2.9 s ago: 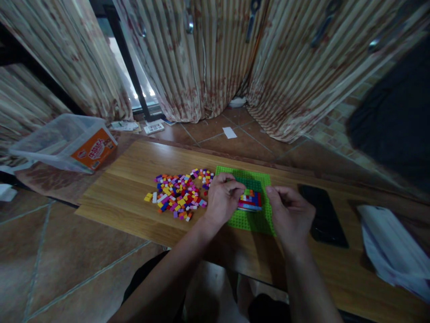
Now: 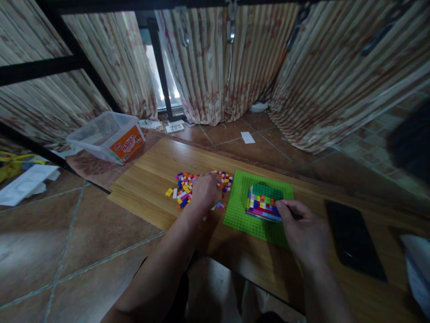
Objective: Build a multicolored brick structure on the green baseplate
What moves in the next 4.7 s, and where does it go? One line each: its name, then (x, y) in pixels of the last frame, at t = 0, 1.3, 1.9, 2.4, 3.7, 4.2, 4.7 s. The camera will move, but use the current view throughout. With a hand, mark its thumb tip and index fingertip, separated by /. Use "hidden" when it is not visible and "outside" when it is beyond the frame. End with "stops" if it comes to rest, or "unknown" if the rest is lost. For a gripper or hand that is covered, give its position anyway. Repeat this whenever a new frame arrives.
small orange brick: hidden hidden (246, 192) (228, 189) (283, 202) (262, 198) (263, 197)
small white brick: hidden hidden (252, 192) (234, 191) hidden hidden hidden
left hand: (215, 187)/(220, 185) (225, 189)/(227, 190) (250, 196)/(249, 194) (228, 193)/(232, 192) (245, 200)/(252, 196) (254, 206)/(261, 200) (253, 207)/(266, 203)
right hand: (279, 201)/(276, 204) (277, 201)/(275, 203) (263, 200)/(262, 194) (235, 193)/(230, 193) (289, 204)/(286, 204) (267, 200)/(266, 201) (264, 201)/(265, 203)

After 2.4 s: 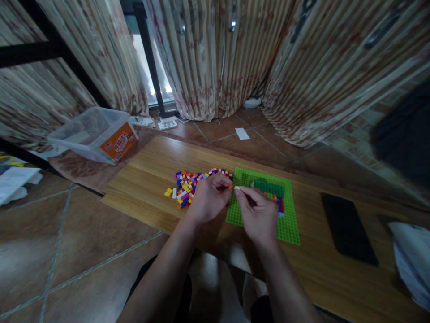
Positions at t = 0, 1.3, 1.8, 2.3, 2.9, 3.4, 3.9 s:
small orange brick: (230, 187) (284, 197) (264, 194) (264, 193) (264, 195) stops
left hand: (230, 191)/(234, 189) (247, 197)/(254, 193) (256, 203)/(263, 196) (255, 204)/(268, 199) (256, 205)/(267, 199) (258, 208)/(266, 198) (228, 185)/(235, 183)
right hand: (238, 191)/(232, 191) (291, 200)/(287, 199) (269, 196)/(267, 198) (266, 197)/(266, 199) (270, 198)/(267, 199) (269, 198)/(267, 202) (281, 197)/(280, 199)

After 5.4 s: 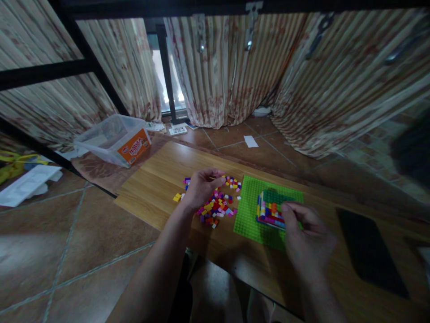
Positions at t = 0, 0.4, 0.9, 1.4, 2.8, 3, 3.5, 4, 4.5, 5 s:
small red brick: hidden (268, 204) (254, 205) hidden hidden hidden hidden hidden hidden hidden
left hand: (227, 180)/(225, 178) (269, 201)/(264, 199) (234, 181)/(232, 182) (183, 170)/(185, 171) (210, 187)/(211, 194) (212, 185)/(213, 194) (205, 188)/(209, 192) (209, 185)/(213, 189) (209, 185)/(214, 188) (215, 209)/(221, 209)
right hand: (285, 207)/(283, 209) (265, 210)/(267, 202) (256, 209)/(252, 206) (218, 183)/(214, 181) (221, 190)/(219, 189) (215, 184)/(214, 185) (225, 198)/(222, 200) (231, 204)/(228, 206) (223, 208)/(222, 210) (223, 209)/(220, 210)

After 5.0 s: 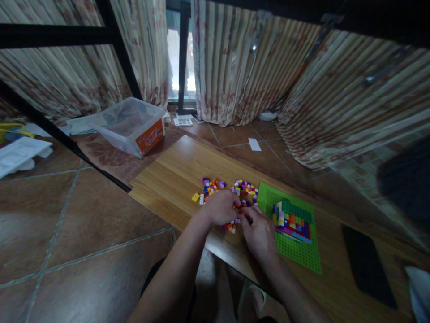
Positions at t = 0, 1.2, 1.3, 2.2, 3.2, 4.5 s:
handful of orange bricks: hidden (253, 206) (254, 206) (272, 209) (223, 191) (223, 188)
left hand: (235, 213)/(240, 213) (256, 209)/(253, 216) (257, 210)/(254, 217) (243, 197)/(246, 198) (225, 180)/(226, 176) (227, 180)/(227, 177)
right hand: (242, 214)/(237, 214) (254, 204)/(251, 209) (255, 204)/(252, 209) (276, 206)/(274, 202) (245, 182)/(240, 181) (250, 194)/(247, 194)

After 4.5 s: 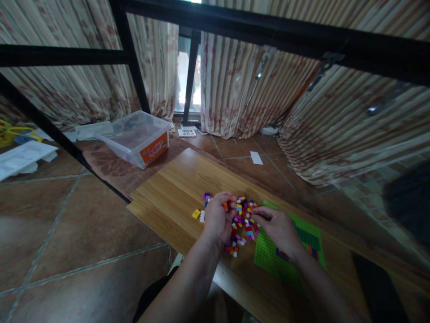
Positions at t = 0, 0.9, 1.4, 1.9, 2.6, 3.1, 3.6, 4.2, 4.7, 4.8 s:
handful of orange bricks: (226, 206) (224, 205) (199, 197) (210, 201) (214, 202) (188, 195) (198, 196) stops
left hand: (230, 198)/(230, 195) (227, 193)/(230, 197) (200, 185)/(201, 185) (212, 191)/(213, 191) (209, 190)/(216, 190) (188, 184)/(190, 182) (196, 186)/(199, 185) stops
right hand: (253, 213)/(250, 212) (251, 207)/(246, 209) (250, 207)/(248, 209) (249, 206)/(247, 210) (226, 199)/(223, 194) (221, 201)/(212, 199) (215, 193)/(209, 192) (219, 205)/(216, 203) stops

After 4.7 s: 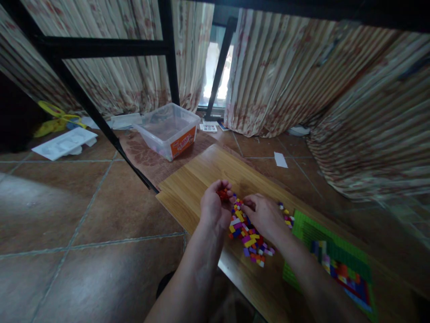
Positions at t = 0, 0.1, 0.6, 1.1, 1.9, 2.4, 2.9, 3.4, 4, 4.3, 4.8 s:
handful of orange bricks: (223, 195) (224, 196) (229, 196) (235, 196) (242, 202) (234, 199) (234, 199) (285, 239) (320, 262) (324, 266) (324, 268)
small orange brick: hidden hidden hidden hidden hidden hidden hidden (377, 285) (373, 280) (372, 278) (355, 279)
left hand: (223, 183)/(226, 183) (224, 183)/(226, 183) (266, 190)/(258, 206) (240, 190)/(241, 190) (240, 187)/(249, 193) (235, 187)/(238, 188) (236, 187)/(239, 187) (292, 227)/(297, 230) (333, 254)/(331, 257) (339, 259)/(338, 262) (341, 262)/(339, 264)
right hand: (244, 205)/(243, 204) (243, 205)/(241, 204) (264, 200)/(256, 203) (269, 221)/(263, 221) (259, 198)/(256, 200) (262, 223)/(256, 223) (272, 220)/(267, 222) (394, 295)/(380, 290) (385, 284)/(370, 282) (387, 285)/(371, 282) (368, 284)/(351, 277)

